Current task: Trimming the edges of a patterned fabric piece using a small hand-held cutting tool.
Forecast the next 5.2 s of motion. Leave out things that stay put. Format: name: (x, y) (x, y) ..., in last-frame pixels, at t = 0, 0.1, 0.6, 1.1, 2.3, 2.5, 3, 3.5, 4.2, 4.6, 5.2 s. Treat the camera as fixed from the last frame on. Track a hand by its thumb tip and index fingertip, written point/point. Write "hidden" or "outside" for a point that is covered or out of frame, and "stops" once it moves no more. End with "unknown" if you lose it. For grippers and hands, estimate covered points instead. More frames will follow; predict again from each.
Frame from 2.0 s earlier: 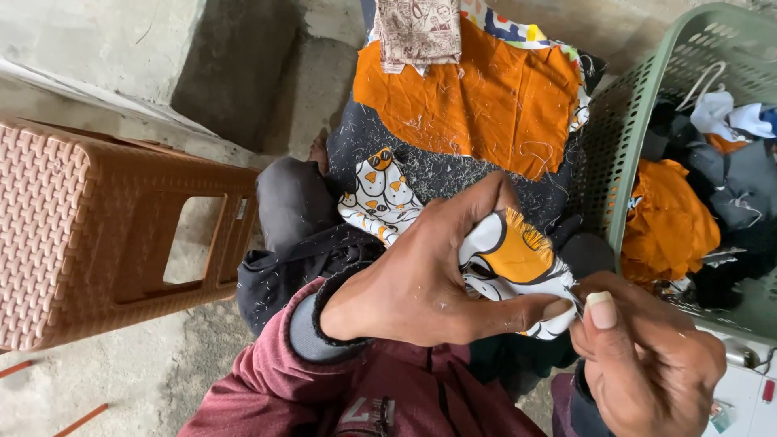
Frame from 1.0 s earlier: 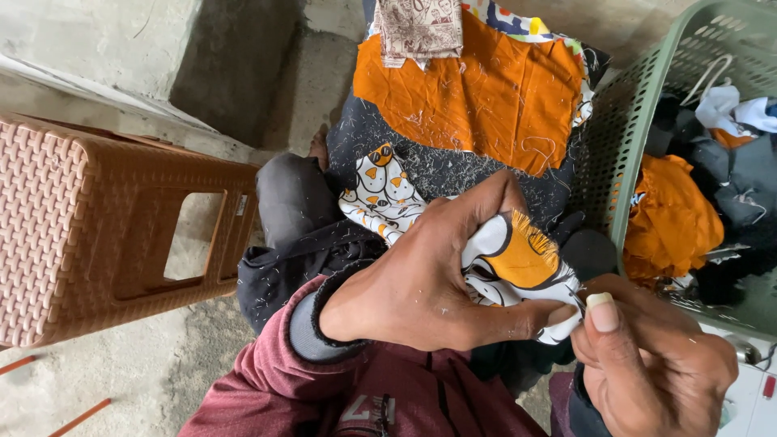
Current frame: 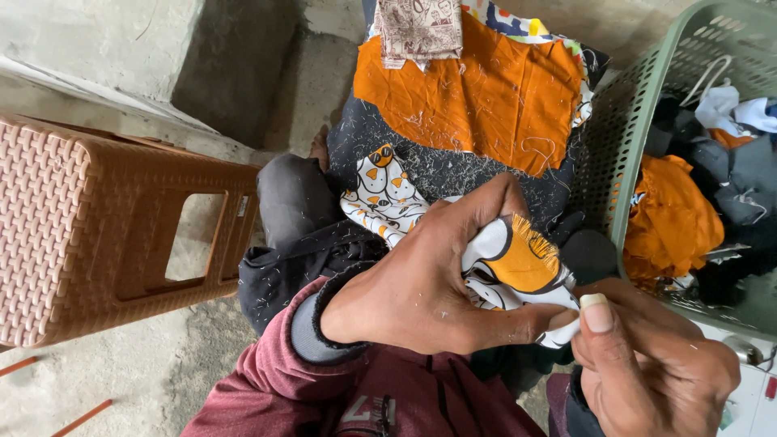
white and orange duck-print fabric: (512, 267) (512, 268) (516, 273) (523, 282) (521, 289) (523, 290) (526, 292) stops
left hand: (565, 319)/(518, 254) (564, 320)/(517, 256) (565, 329)/(524, 262) (566, 339)/(531, 269) (568, 347)/(531, 282) (566, 346)/(547, 287) (573, 351)/(552, 286) (574, 354)/(552, 286) (566, 350)/(556, 284) (569, 347)/(557, 284) (570, 348)/(565, 283)
right hand: (593, 292)/(594, 350) (594, 290)/(578, 319) (591, 304)/(588, 356) (592, 307)/(575, 358) (594, 315)/(578, 363) (591, 311)/(579, 362) (595, 308)/(578, 334) (593, 305)/(579, 345) (594, 309)/(570, 308) (589, 300)/(570, 314) (597, 288)/(575, 327)

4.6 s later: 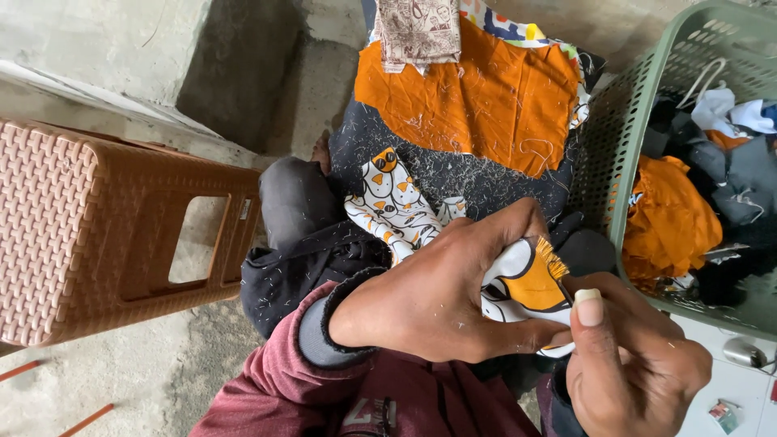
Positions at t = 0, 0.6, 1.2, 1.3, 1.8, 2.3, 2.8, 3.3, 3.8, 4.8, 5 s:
white and orange duck-print fabric: (522, 282) (525, 283) (521, 282) (522, 282) (522, 282) (522, 282) (508, 275) (477, 253) (484, 261) (487, 268) (488, 268)
small metal thread snips: (569, 296) (573, 288) (568, 291) (567, 290) (567, 290) (573, 290) (587, 310) (593, 304) (588, 309) (573, 318) (573, 318)
left hand: (563, 335)/(550, 273) (564, 335)/(558, 272) (563, 340)/(539, 278) (565, 340)/(544, 276) (558, 337)/(540, 275) (561, 341)/(542, 275) (538, 321)/(522, 264) (515, 277)/(477, 231) (535, 304)/(486, 244) (545, 318)/(497, 248) (545, 318)/(501, 248)
right hand: (584, 293)/(566, 308) (591, 281)/(571, 320) (586, 287)/(568, 306) (585, 284)/(574, 324) (583, 288)/(565, 311) (597, 288)/(574, 263) (544, 289)/(552, 306) (547, 287)/(563, 286) (619, 319)/(585, 285) (584, 309)/(598, 364) (587, 307)/(588, 353)

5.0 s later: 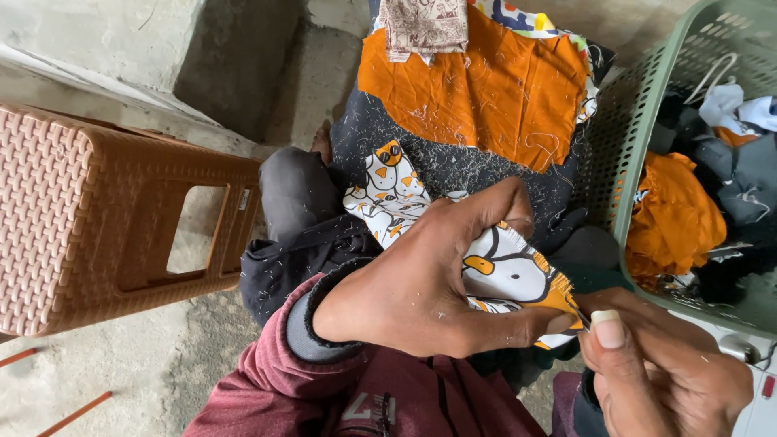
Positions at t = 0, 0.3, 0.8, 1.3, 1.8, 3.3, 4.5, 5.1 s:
left hand: (563, 323)/(517, 249) (564, 325)/(518, 254) (563, 328)/(519, 257) (563, 328)/(515, 258) (564, 317)/(512, 250) (554, 315)/(491, 251) (560, 322)/(500, 252) (560, 322)/(503, 253)
right hand: (599, 309)/(598, 355) (598, 309)/(589, 360) (594, 305)/(578, 330) (594, 303)/(601, 364) (608, 313)/(584, 320) (604, 306)/(575, 316) (595, 293)/(593, 361) (594, 296)/(594, 367)

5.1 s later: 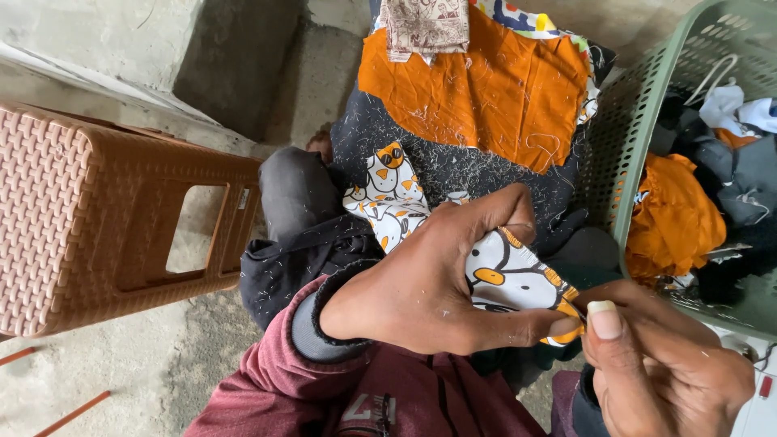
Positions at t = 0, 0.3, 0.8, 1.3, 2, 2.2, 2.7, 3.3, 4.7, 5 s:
white and orange duck-print fabric: (506, 276) (506, 277) (508, 276) (518, 278) (517, 279) (517, 280) (519, 280) (497, 259) (489, 240) (488, 240)
small metal thread snips: (583, 318) (579, 315) (580, 308) (578, 304) (577, 304) (576, 303) (574, 300) (599, 315) (640, 306) (608, 305)
left hand: (565, 327)/(508, 258) (564, 329)/(509, 257) (567, 325)/(514, 258) (570, 326)/(514, 265) (567, 328)/(512, 261) (567, 330)/(514, 263) (569, 328)/(517, 262) (557, 291)/(486, 241) (537, 275)/(475, 221) (542, 281)/(476, 220)
right hand: (598, 300)/(598, 371) (594, 296)/(597, 373) (608, 303)/(587, 346) (597, 296)/(581, 344) (592, 292)/(601, 355) (589, 291)/(573, 348) (589, 289)/(581, 339) (550, 309)/(565, 292) (598, 281)/(606, 285) (597, 303)/(586, 289)

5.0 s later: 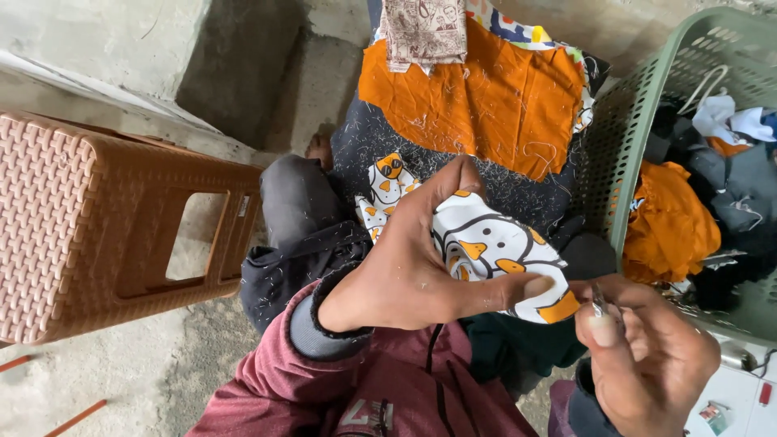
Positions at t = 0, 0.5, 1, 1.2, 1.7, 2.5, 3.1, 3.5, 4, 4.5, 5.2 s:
white and orange duck-print fabric: (486, 245) (494, 253) (495, 255) (497, 254) (498, 254) (501, 256) (505, 259) (510, 261) (511, 260) (512, 261) (483, 244)
small metal thread snips: (603, 310) (579, 308) (577, 304) (577, 302) (577, 300) (574, 292) (577, 297) (578, 293) (575, 289) (572, 285) (592, 313)
left hand: (537, 285)/(473, 226) (551, 299)/(482, 226) (554, 296)/(481, 229) (554, 295)/(481, 229) (555, 298)/(483, 232) (556, 300)/(489, 234) (554, 306)/(498, 240) (559, 310)/(503, 244) (557, 314)/(498, 245) (561, 312)/(503, 243) (542, 280)/(476, 222)
right hand: (592, 307)/(582, 293) (597, 302)/(577, 313) (593, 296)/(582, 349) (595, 295)/(586, 349) (592, 292)/(578, 347) (588, 284)/(578, 349) (598, 289)/(568, 279) (596, 288)/(566, 309) (589, 288)/(566, 312) (584, 284)/(569, 280) (542, 295)/(564, 299)

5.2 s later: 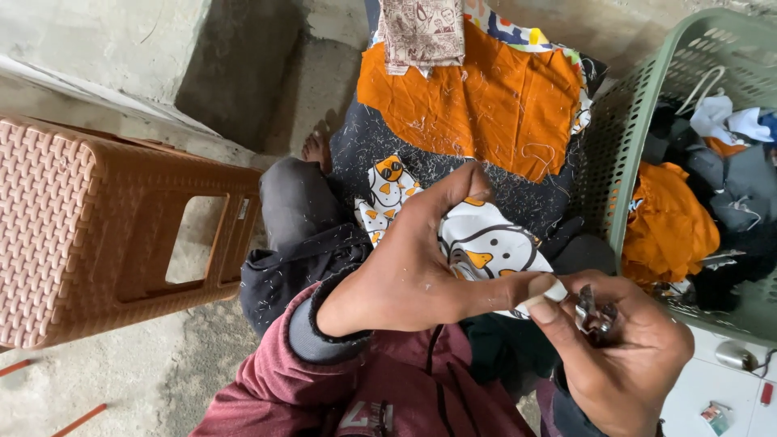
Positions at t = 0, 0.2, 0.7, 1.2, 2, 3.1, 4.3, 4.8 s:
white and orange duck-print fabric: (483, 245) (477, 249) (483, 272) (479, 265) (495, 283) (492, 277) (501, 279) (502, 274)
small metal thread snips: (592, 314) (617, 310) (645, 305) (647, 331) (635, 312) (635, 327) (585, 322) (609, 340)
left hand: (541, 281)/(475, 224) (511, 244)/(449, 237) (468, 249)/(461, 258) (494, 288)/(456, 252) (524, 274)/(522, 278) (558, 302)/(479, 275) (566, 328)/(505, 288) (570, 324)/(500, 276)
right hand: (543, 296)/(565, 300) (570, 284)/(571, 304) (600, 288)/(602, 302) (598, 303)/(600, 320) (591, 297)/(593, 300) (591, 299)/(596, 314) (607, 308)/(572, 308) (688, 368)/(586, 291)

